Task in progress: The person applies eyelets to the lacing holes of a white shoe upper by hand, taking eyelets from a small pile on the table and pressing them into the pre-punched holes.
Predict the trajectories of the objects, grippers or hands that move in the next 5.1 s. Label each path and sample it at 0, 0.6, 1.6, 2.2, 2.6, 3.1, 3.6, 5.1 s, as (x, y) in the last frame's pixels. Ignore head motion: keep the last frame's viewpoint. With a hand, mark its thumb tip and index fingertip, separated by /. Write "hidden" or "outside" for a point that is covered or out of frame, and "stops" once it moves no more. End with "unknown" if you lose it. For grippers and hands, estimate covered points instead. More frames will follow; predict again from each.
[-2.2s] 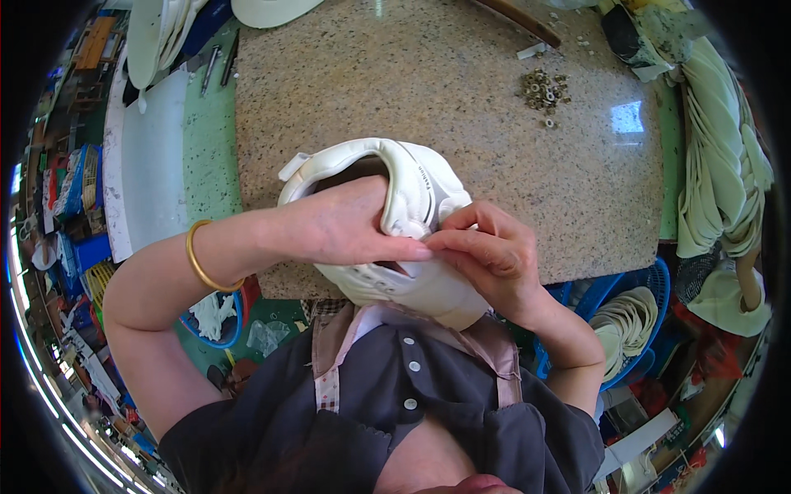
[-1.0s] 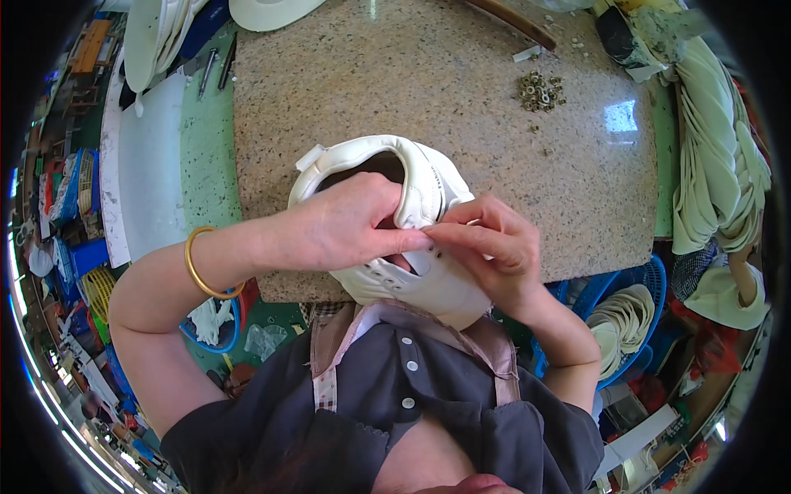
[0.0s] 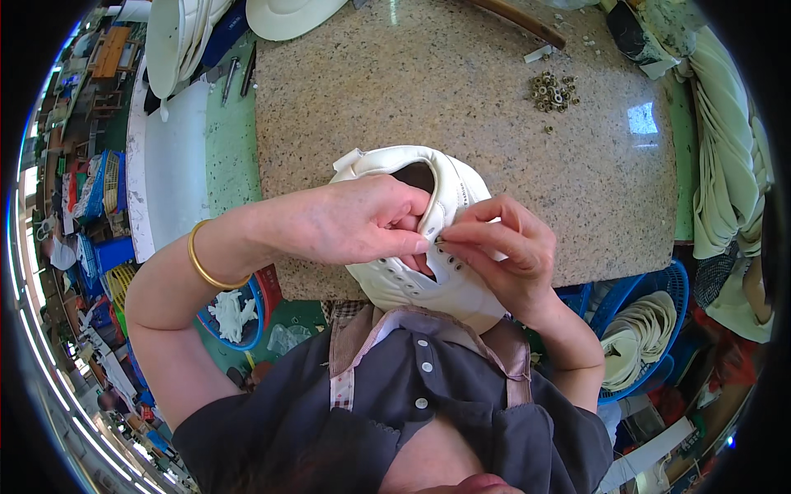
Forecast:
white shoe upper: (423, 235) (433, 226) (428, 228) (374, 252) (365, 267) (362, 257) (366, 251) (349, 235)
left hand: (424, 248)/(439, 244) (430, 229)/(422, 214) (440, 235)/(447, 215) (423, 228)/(423, 216) (417, 225)/(406, 213) (402, 209)/(399, 188) (401, 208)/(395, 188) (366, 218)/(369, 218)
right hand: (452, 252)/(450, 236) (560, 136)/(560, 124) (473, 228)/(464, 214) (448, 221)/(418, 199) (433, 220)/(427, 201) (423, 204)/(420, 193) (417, 200)/(413, 187) (396, 220)/(387, 207)

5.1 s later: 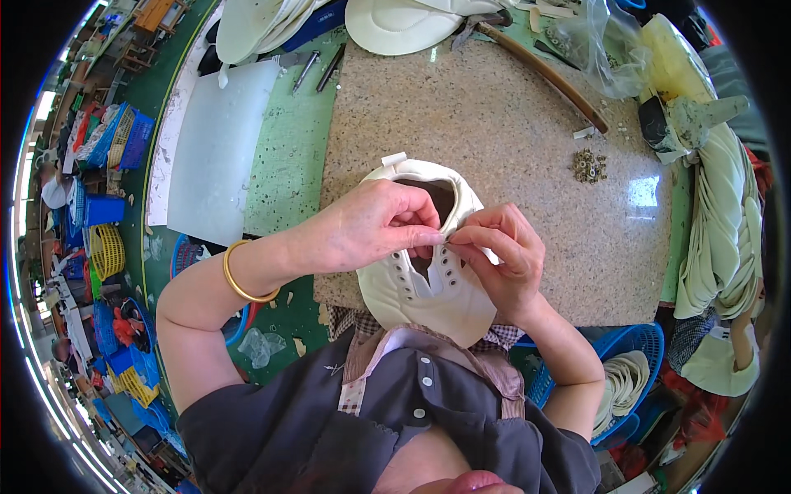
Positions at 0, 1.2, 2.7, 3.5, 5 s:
white shoe upper: (426, 249) (441, 236) (231, 21) stops
white shoe upper: (457, 4) (457, 4) outside outside (459, 208)
left hand: (436, 238)/(433, 239) (383, 221)/(397, 200) (279, 104)/(292, 94) (423, 27)/(368, 1) (472, 250)/(480, 226)
right hand: (455, 246)/(457, 233) (434, 186)/(427, 136) outside outside (490, 249)/(492, 236)

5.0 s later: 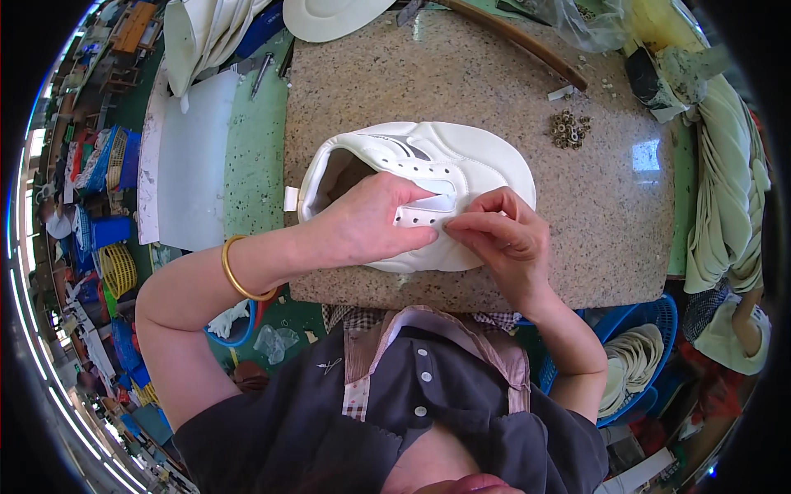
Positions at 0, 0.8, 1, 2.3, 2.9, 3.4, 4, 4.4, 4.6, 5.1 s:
white shoe upper: (414, 195) (424, 208) (429, 207) (427, 219) (428, 217) (440, 219) (443, 216) (439, 219) (453, 216) (458, 218)
left hand: (434, 238)/(446, 211) (419, 252)/(428, 222) (427, 253)/(437, 222) (413, 261)/(424, 228) (433, 259)/(436, 238) (423, 254)/(431, 230) (434, 251)/(439, 231) (400, 253)/(411, 226) (420, 259)/(426, 229) (429, 264)/(432, 234)
right hand: (458, 234)/(457, 221) (574, 155)/(579, 148) (561, 163)/(566, 154) (570, 171)/(570, 159) (500, 228)/(497, 215) (526, 221)/(532, 215) (495, 228)/(491, 211) (546, 145)/(543, 135) (494, 237)/(493, 222) (475, 255)/(474, 237)

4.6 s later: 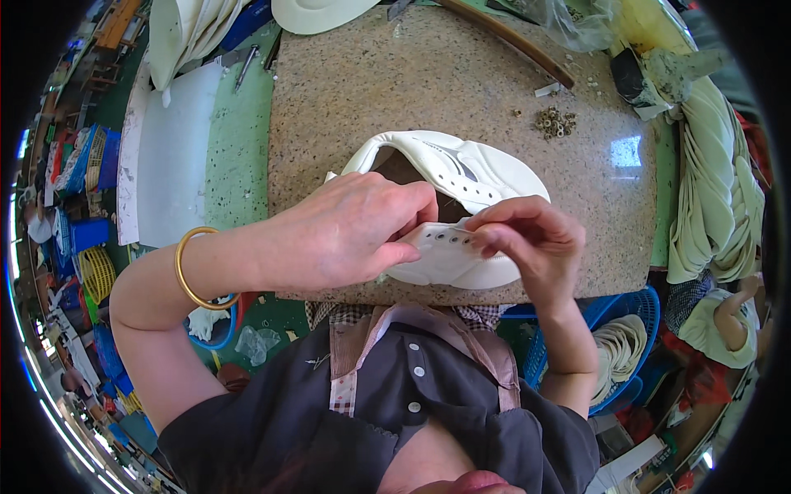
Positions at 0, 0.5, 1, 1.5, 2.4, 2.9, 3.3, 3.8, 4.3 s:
white shoe upper: (445, 207) (450, 208) (452, 206) (425, 222) (430, 235) (421, 229) (418, 231) (422, 230) (418, 222)
left hand: (411, 251)/(417, 220) (420, 256)/(423, 225) (426, 260)/(427, 232) (378, 251)/(389, 230) (470, 262)/(466, 228) (448, 263)/(454, 225) (455, 275)/(473, 220) (446, 254)/(444, 225) (453, 264)/(465, 198)
right hand: (485, 228)/(485, 213) (466, 246)/(465, 228) (444, 250)/(448, 230) (558, 144)/(559, 136) (483, 255)/(482, 242) (543, 149)/(545, 142) (471, 254)/(468, 238) (524, 131)/(528, 123) (463, 236)/(465, 226)

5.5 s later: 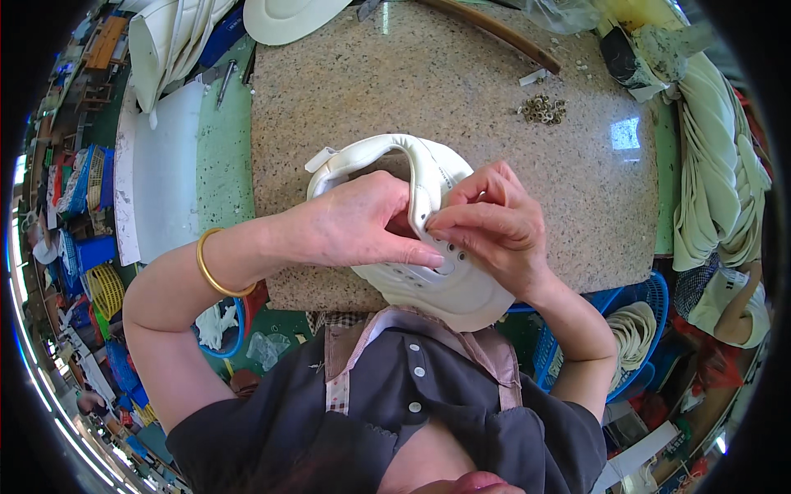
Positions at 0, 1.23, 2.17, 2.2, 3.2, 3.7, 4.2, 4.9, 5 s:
white shoe upper: (420, 231) (415, 228) (570, 151) (573, 140) outside stops
white shoe upper: (293, 19) (293, 19) (293, 19) (293, 19) (384, 162) (403, 193) (408, 203) (410, 204) (413, 209)
left hand: (435, 258)/(436, 239) (438, 243)/(447, 223) (418, 10)/(443, 40) outside (357, 185)/(361, 154) (418, 234)/(424, 209) (428, 252)/(439, 212) (434, 243)/(433, 225) (422, 256)/(435, 223)
right hand: (444, 237)/(437, 219) (446, 209)/(445, 195) (500, 42)/(484, 16) (517, 24)/(501, 1) (550, 123)/(549, 114) (572, 136)/(573, 127) (474, 235)/(472, 224) (583, 151)/(584, 134) (580, 153)/(580, 141)

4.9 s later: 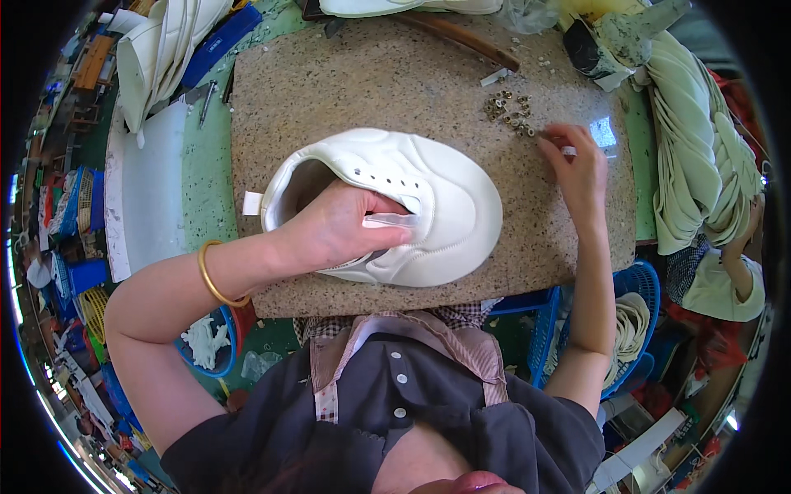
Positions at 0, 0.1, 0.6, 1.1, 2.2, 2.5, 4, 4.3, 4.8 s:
white shoe upper: (383, 207) (387, 210) (384, 208) (386, 203) (383, 214) (395, 210) (367, 227) (365, 223) (373, 227)
left hand: (407, 243)/(407, 226) (396, 255)/(408, 224) (400, 262)/(412, 225) (394, 244)/(404, 214) (366, 266)/(372, 226) (393, 272)/(398, 232) (383, 274)/(384, 242) (386, 267)/(382, 246) (404, 245)/(400, 237)
right hand: (552, 145)/(551, 128) (549, 147)/(548, 135) (425, 246)/(421, 230) (539, 138)/(540, 127) (547, 143)/(549, 137) (448, 244)/(446, 230) (409, 264)/(405, 247) (420, 264)/(411, 245) (525, 149)/(524, 140)

